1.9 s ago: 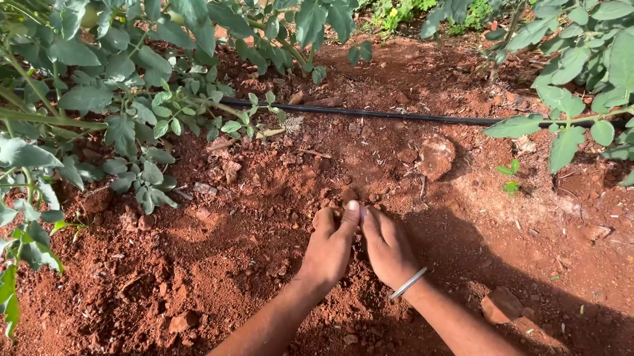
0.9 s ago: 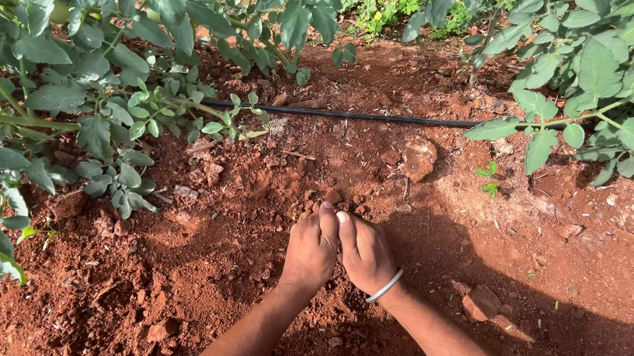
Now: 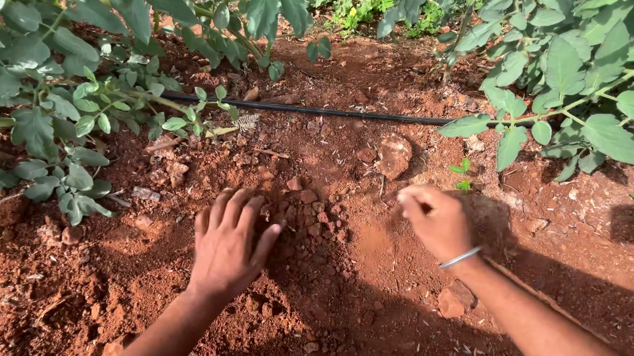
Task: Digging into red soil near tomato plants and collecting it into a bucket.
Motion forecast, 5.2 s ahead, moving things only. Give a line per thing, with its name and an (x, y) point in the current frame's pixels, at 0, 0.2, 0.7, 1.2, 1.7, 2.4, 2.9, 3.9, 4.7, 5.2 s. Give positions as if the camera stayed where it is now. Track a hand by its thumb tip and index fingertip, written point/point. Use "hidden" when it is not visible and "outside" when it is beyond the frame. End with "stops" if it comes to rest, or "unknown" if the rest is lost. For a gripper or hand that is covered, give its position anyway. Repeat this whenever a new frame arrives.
small green weed sprig: (462, 174) (462, 174) (462, 174) (462, 174) (462, 174) (462, 174) (462, 174) (452, 176) (352, 266) (352, 266)
left hand: (274, 227)/(252, 195) (262, 241)/(244, 196) (274, 237)/(252, 194) (268, 239)/(250, 199) (264, 241)/(249, 203) (252, 251)/(232, 221) (260, 242)/(246, 212) (265, 245)/(247, 208) (268, 245)/(250, 207) (265, 242)/(244, 205)
right hand: (404, 200)/(401, 195) (498, 182)/(502, 177) (500, 164)/(498, 150) (474, 176)/(481, 159) (501, 170)/(501, 154) (431, 182)/(427, 161) (464, 168)/(478, 162) (454, 188)/(450, 181) (429, 161)/(421, 158) (279, 144)/(278, 139)

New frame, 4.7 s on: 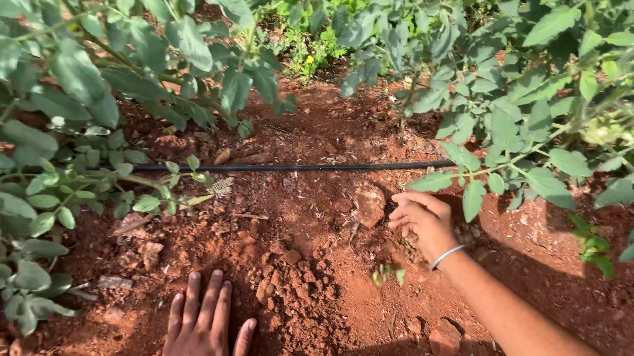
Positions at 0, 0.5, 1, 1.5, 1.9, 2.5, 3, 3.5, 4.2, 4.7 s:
large pale reddish rock: (369, 205) (369, 205) (369, 205) (369, 205) (369, 205) (369, 205) (369, 205) (369, 205) (369, 205) (355, 202)
right hand: (402, 203)/(394, 200) (248, 207)/(246, 202) (257, 218)/(260, 221) (273, 270)/(276, 269) (236, 262)/(232, 237) (267, 221)/(256, 197) (277, 206)/(271, 172) (330, 264)/(317, 233) (322, 255)/(322, 252) (345, 200)/(367, 197)

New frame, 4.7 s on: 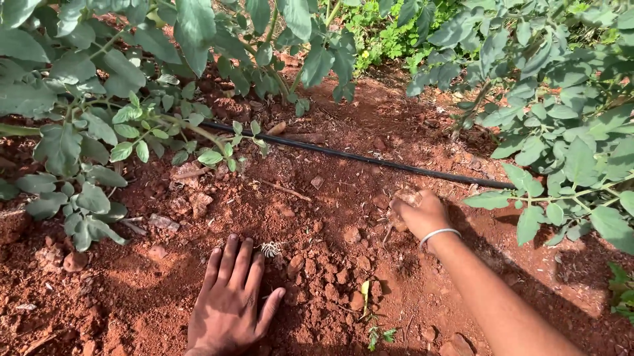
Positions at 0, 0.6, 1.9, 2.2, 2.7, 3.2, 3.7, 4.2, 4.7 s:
large pale reddish rock: (404, 206) (359, 219) (388, 175) (407, 214) (419, 226) stops
handful of red soil: (327, 284) (327, 284) (327, 284) (327, 284) (327, 284) (327, 284) (327, 284) (327, 284) (352, 340)
left hand: (278, 290)/(257, 245) (279, 288)/(257, 250) (278, 289)/(256, 247) (279, 289)/(258, 249) (277, 290)/(255, 248) (265, 285)/(257, 246) (262, 284)/(255, 247) (272, 288)/(255, 245) (325, 323)/(306, 280)
right hand: (392, 202)/(412, 204) (347, 227)/(358, 199) (378, 190)/(389, 177) (416, 201)/(410, 183) (379, 210)/(378, 205) (278, 290)/(287, 252) (330, 212)/(338, 191) (361, 269)/(365, 250) (361, 345)/(378, 310)

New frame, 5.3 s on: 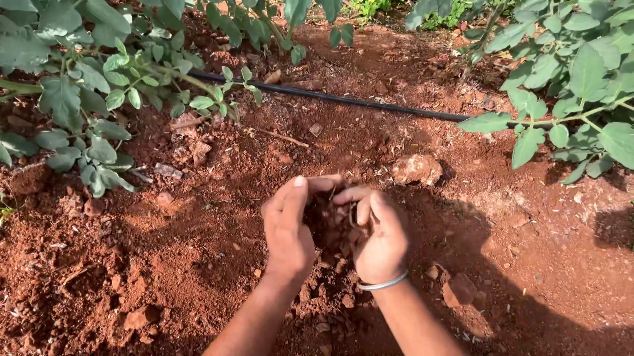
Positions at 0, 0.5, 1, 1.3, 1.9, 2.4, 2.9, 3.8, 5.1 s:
small green weed sprig: (381, 277) (381, 277) (381, 277) (381, 277) (381, 277) (381, 277) (381, 277) (372, 283) (340, 103)
dry white fern-like leaf: hidden (292, 215) (314, 180) (301, 186) (301, 186) (311, 173) (293, 159) (256, 131) (256, 131)
narrow yellow leaf: hidden hidden (364, 230) (337, 114) stops
handful of red soil: (332, 225) (323, 243) (321, 231) (319, 236) stops
left hand: (298, 183)/(332, 186) (307, 276)/(297, 243) (272, 189)/(306, 190) (273, 211)/(277, 194) (289, 200)/(278, 171) (295, 178)/(299, 176) (226, 161)/(257, 124) (303, 229)/(292, 189) (240, 142)/(233, 139)
right hand: (381, 198)/(363, 218) (346, 267)/(347, 238) (376, 214)/(361, 212) (304, 335)/(296, 329) (364, 236)/(368, 233) (383, 256)/(382, 252) (388, 267)/(386, 261) (371, 285)/(372, 274) (330, 215)/(329, 211)

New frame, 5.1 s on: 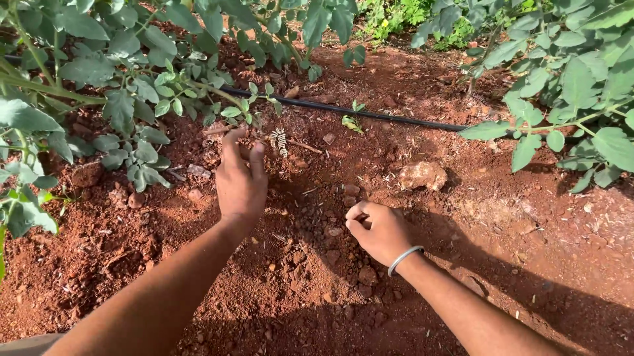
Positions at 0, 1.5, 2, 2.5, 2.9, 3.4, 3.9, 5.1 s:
left hand: (269, 155)/(262, 153) (306, 238)/(305, 228) (322, 222)/(322, 215) (328, 227)/(326, 216) (318, 207)/(328, 190) (362, 272)/(365, 264) (353, 250)/(352, 243) (310, 238)/(313, 202)
right hand: (349, 224)/(349, 221) (361, 232)/(357, 217) (375, 224)/(373, 223) (362, 254)/(373, 227) (406, 222)/(395, 212) (418, 197)/(419, 193) (392, 271)/(392, 267) (377, 240)/(380, 233)

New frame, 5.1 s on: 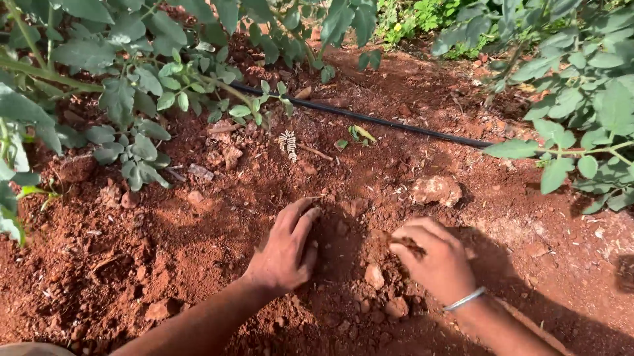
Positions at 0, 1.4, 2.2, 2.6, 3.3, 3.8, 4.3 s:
handful of red soil: (362, 259) (331, 261) (325, 241) (337, 222) (342, 222) (290, 192) hidden
left hand: (313, 246)/(318, 208) (308, 261)/(311, 213) (306, 247)/(307, 213) (329, 235)/(309, 202) (322, 209)/(336, 202) (271, 166)/(288, 160) outside
right hand: (384, 251)/(387, 244) (340, 267)/(335, 268) (337, 253)/(340, 259) (368, 225)/(372, 207) (372, 210)/(353, 200) (348, 162)/(325, 151) (74, 77)/(32, 62)

